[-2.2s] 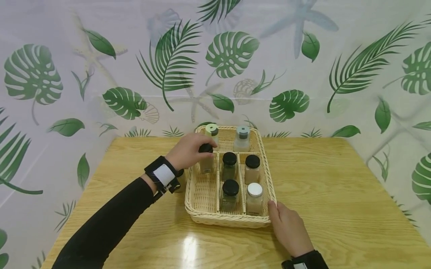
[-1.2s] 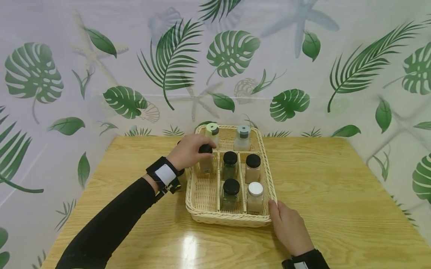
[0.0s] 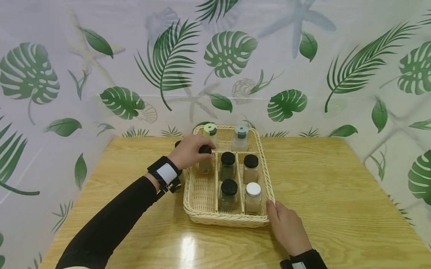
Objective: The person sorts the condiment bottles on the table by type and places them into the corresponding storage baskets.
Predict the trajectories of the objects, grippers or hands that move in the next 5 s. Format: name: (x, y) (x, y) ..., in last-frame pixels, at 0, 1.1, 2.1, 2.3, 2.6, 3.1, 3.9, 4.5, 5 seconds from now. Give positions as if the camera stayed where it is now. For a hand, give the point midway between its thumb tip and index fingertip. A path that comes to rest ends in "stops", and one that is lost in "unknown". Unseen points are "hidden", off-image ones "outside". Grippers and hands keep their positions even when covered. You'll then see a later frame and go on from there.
black-lidded glass spice jar: (178, 185) (178, 185) (178, 185) (174, 178) (175, 178) (175, 178) (175, 178) (174, 177) (172, 172)
left hand: (221, 151) (220, 152) (193, 162) (192, 167) (193, 169) (193, 170) (192, 170) (190, 168) (188, 162)

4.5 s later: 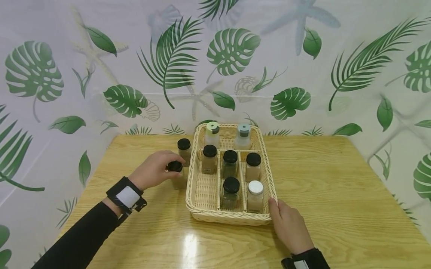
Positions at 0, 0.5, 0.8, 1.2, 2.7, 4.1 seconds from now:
black-lidded glass spice jar: (177, 175) (175, 169) (174, 164) (175, 160) (204, 165) (206, 175)
left hand: (192, 166) (191, 160) (190, 155) (191, 151) (217, 157) (222, 165)

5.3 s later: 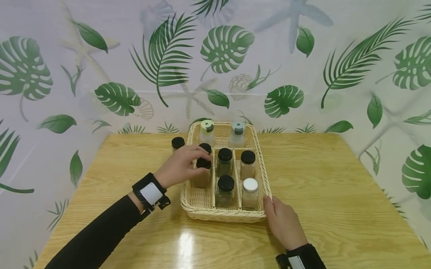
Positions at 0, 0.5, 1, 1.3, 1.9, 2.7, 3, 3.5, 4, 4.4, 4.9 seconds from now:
left hand: (216, 162) (201, 153) (191, 143) (192, 142) (194, 141) (196, 144) (195, 143) (193, 143) (189, 142) (186, 141) (185, 141)

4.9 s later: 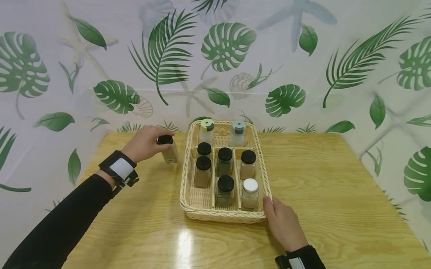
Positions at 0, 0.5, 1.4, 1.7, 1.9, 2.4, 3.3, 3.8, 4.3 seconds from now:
black-lidded glass spice jar: (168, 149) (169, 152) (180, 164) (184, 170) (187, 172) (194, 181) (198, 193) stops
left hand: (184, 140) (185, 141) (197, 154) (202, 160) (204, 163) (211, 171) (215, 181) stops

